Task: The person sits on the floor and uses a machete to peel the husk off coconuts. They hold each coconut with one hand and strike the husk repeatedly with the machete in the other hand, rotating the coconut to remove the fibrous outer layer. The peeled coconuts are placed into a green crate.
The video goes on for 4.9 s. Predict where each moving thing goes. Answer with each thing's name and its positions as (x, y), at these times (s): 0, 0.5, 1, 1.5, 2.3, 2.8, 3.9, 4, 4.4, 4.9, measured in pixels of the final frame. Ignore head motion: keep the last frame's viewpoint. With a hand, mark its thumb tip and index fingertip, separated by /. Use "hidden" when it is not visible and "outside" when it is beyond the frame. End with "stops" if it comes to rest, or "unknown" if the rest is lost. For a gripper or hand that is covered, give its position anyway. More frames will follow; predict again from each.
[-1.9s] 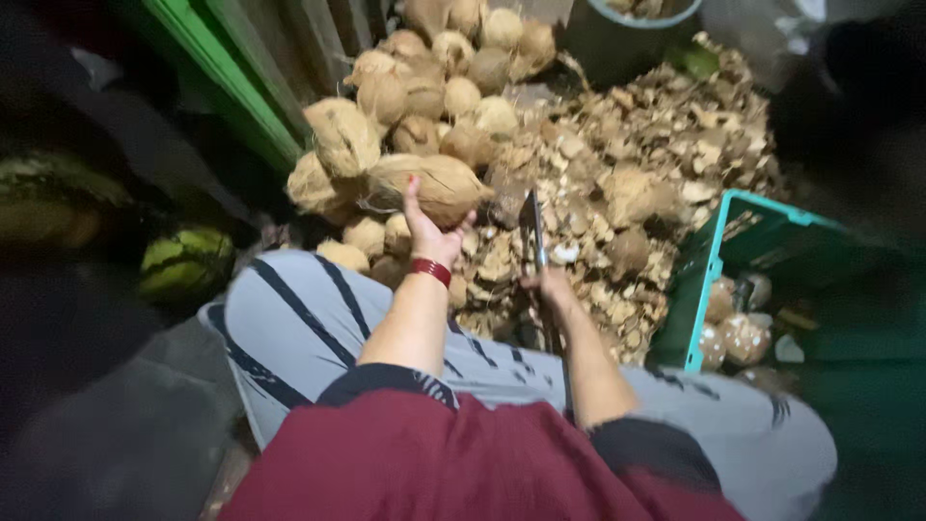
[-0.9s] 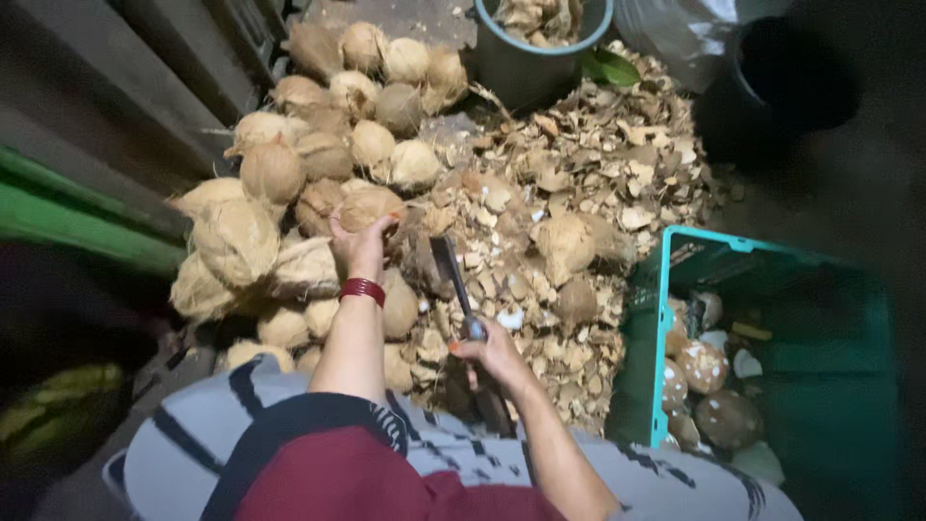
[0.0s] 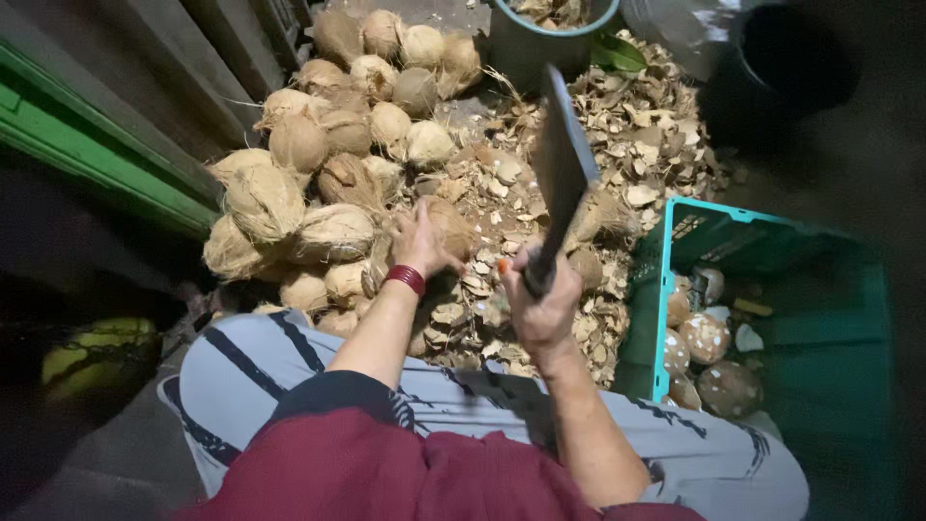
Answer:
machete with wooden handle: (557, 203) (503, 225) (492, 288) (494, 259) (507, 229) (489, 264) (498, 280) (497, 268) (487, 286) (542, 241)
left hand: (462, 266)/(427, 198) (458, 273)/(425, 203) (478, 264)/(424, 204) (467, 259)/(438, 189) (482, 241)/(451, 201) (475, 266)/(445, 205) (467, 277)/(435, 208) (477, 269)/(433, 203) (458, 261)/(432, 202) (473, 259)/(452, 212)
right hand: (509, 275)/(517, 278) (480, 291)/(486, 288) (485, 324)/(489, 318) (489, 300)/(496, 273) (496, 296)/(503, 277) (485, 308)/(492, 297) (482, 322)/(483, 314) (490, 310)/(491, 309) (484, 321)/(482, 323) (484, 287)/(498, 222)

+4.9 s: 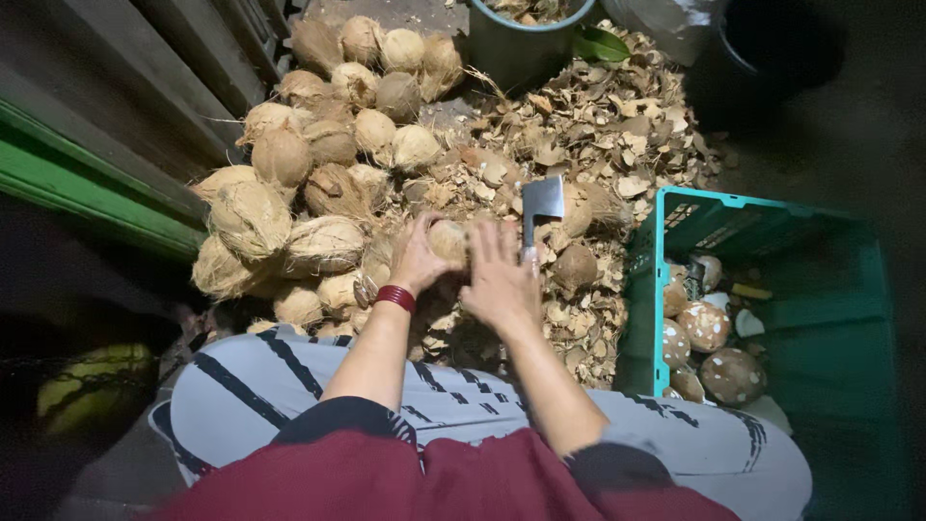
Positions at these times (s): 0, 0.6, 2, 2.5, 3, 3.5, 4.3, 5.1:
machete with wooden handle: (532, 229) (532, 229) (469, 258) (460, 257) (499, 266) (470, 256) (479, 273) (474, 254)
round brown coconut: (441, 243) (437, 212) (430, 236) (427, 244) (441, 245) (431, 243) (440, 244) (438, 240)
left hand: (464, 259)/(440, 213) (477, 199)/(445, 178) (446, 261)/(434, 197) (452, 260)/(429, 201) (448, 262)/(435, 207) (446, 265)/(433, 205) (446, 266)/(434, 211) (471, 265)/(448, 201)
right hand: (477, 286)/(486, 220) (461, 319)/(470, 319) (468, 294)/(472, 280) (467, 298)/(468, 283) (491, 297)/(490, 294) (470, 307)/(478, 301) (474, 307)/(475, 308) (472, 300)/(472, 289)

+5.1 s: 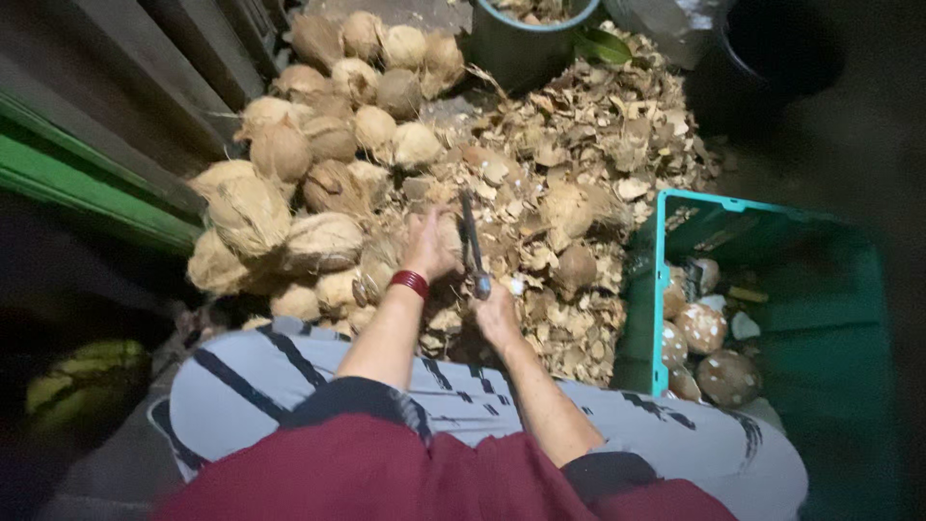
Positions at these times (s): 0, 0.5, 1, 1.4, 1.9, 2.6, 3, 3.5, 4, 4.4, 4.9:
machete with wooden handle: (475, 253) (472, 259) (472, 260) (482, 271) (479, 275) (471, 236) (478, 241) (484, 263) (498, 237) (511, 213) (469, 261)
left hand: (471, 264)/(449, 200) (450, 246)/(447, 197) (461, 271)/(442, 218) (460, 271)/(444, 215) (454, 265)/(435, 205) (452, 269)/(434, 216) (448, 276)/(435, 213) (466, 268)/(433, 200) (450, 261)/(441, 211) (464, 276)/(442, 213) (450, 241)/(439, 192)
right hand: (472, 299)/(471, 289) (467, 299)/(472, 278) (471, 303)/(470, 294) (475, 310)/(474, 307) (471, 317)/(475, 314) (473, 313)/(475, 305) (472, 304)/(478, 301) (472, 313)/(477, 308) (478, 284)/(484, 283) (489, 285)/(494, 284) (469, 305)/(469, 291)

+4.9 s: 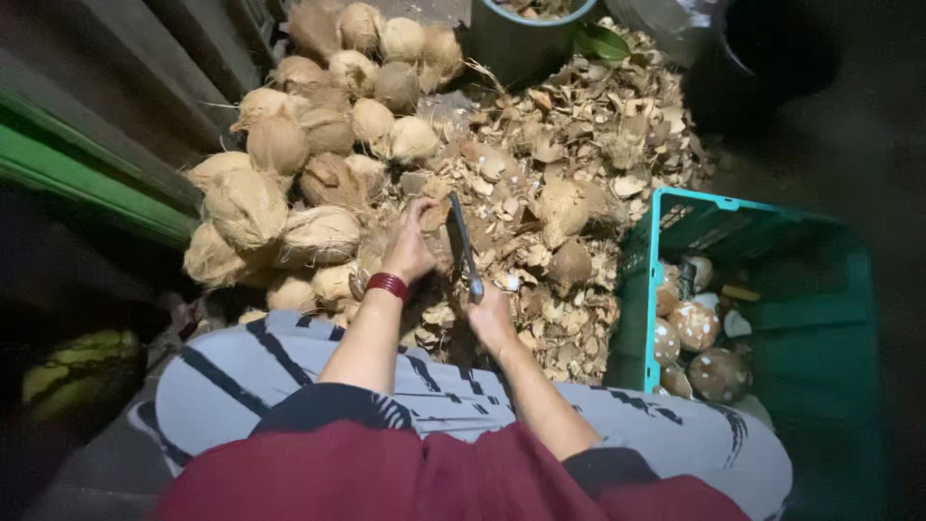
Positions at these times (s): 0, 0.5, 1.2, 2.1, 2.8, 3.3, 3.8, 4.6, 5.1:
machete with wooden handle: (466, 258) (480, 254) (480, 260) (465, 258) (472, 270) (473, 262) (481, 258) (469, 229) (491, 261)
round brown coconut: (435, 232) (438, 238) (428, 221) (438, 255) (433, 248) (435, 244) (447, 249) (450, 246) (434, 239)
left hand: (447, 238)/(437, 189) (465, 265)/(442, 203) (457, 247)/(401, 192) (461, 269)/(443, 233) (443, 279)/(430, 225) (460, 258)/(434, 209) (458, 277)/(440, 216) (466, 266)/(441, 213) (449, 263)/(431, 206)
right hand: (465, 301)/(465, 287) (471, 298)/(466, 285) (481, 304)/(486, 296) (472, 311)/(471, 302) (462, 307)/(464, 306) (470, 311)/(473, 306) (474, 312)/(478, 304) (473, 314)/(476, 298) (480, 308)/(482, 288)

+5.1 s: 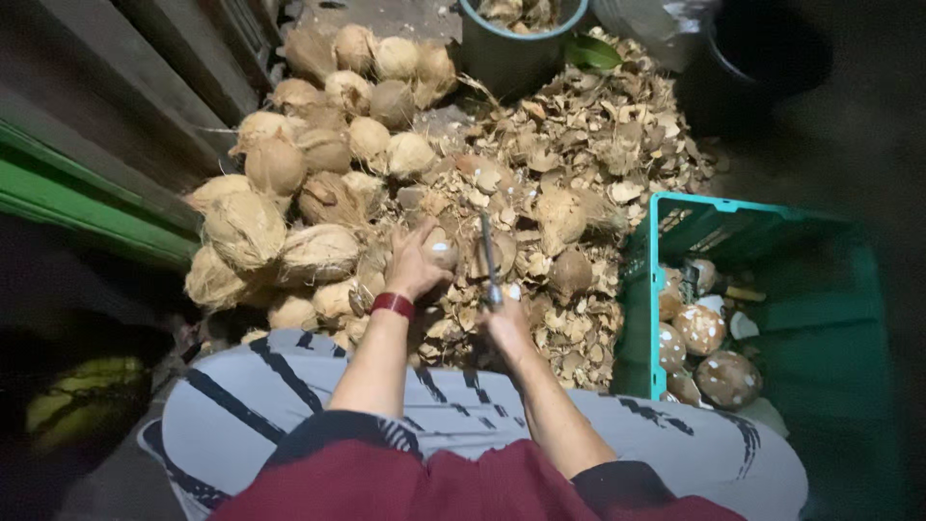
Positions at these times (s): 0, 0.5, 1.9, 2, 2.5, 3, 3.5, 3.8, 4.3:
machete with wooden handle: (491, 271) (496, 254) (445, 232) (452, 257) (464, 254) (485, 270) (472, 241) (483, 272) (486, 276)
left hand: (448, 274)/(428, 218) (440, 257)/(425, 218) (454, 260)/(434, 213) (460, 257)/(426, 209) (454, 281)/(429, 219) (455, 259)/(414, 215) (457, 270)/(433, 219) (452, 283)/(433, 217) (445, 275)/(434, 223)
right hand: (481, 318)/(483, 298) (484, 304)/(487, 301) (470, 312)/(471, 305) (473, 308)/(467, 297) (474, 313)/(474, 303) (484, 322)/(488, 317) (477, 309)/(477, 296) (476, 326)/(483, 318) (476, 318)/(473, 311)

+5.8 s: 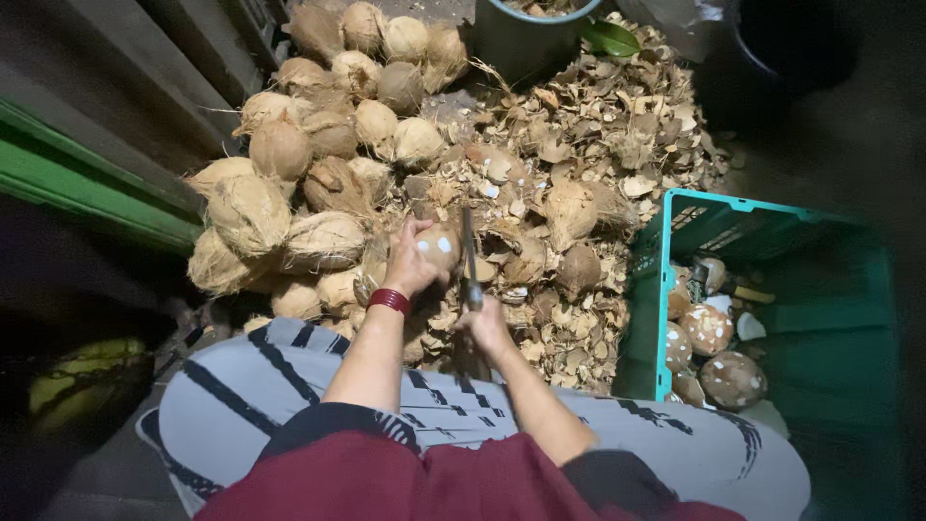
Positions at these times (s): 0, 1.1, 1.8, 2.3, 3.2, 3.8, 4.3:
machete with wooden handle: (470, 266) (474, 258) (462, 218) (449, 219) (474, 273) (485, 262) (487, 253)
round brown coconut: (434, 249) (439, 246) (443, 240) (428, 234) (676, 355) (707, 342) (707, 342)
pointed fibrous tan coconut: (376, 263) (376, 263) (376, 263) (376, 263) (376, 263) (384, 250) (350, 222)
left hand: (453, 276)/(430, 219) (456, 267)/(431, 214) (457, 239)/(440, 213) (438, 228)/(413, 202) (686, 292)/(673, 264) (435, 276)/(367, 233) (399, 227)/(319, 223)
right hand: (462, 311)/(471, 308) (468, 311)/(471, 304) (472, 304)/(478, 297) (475, 303)/(477, 289) (477, 299)/(476, 304) (472, 301)/(478, 302) (474, 298)/(479, 296)

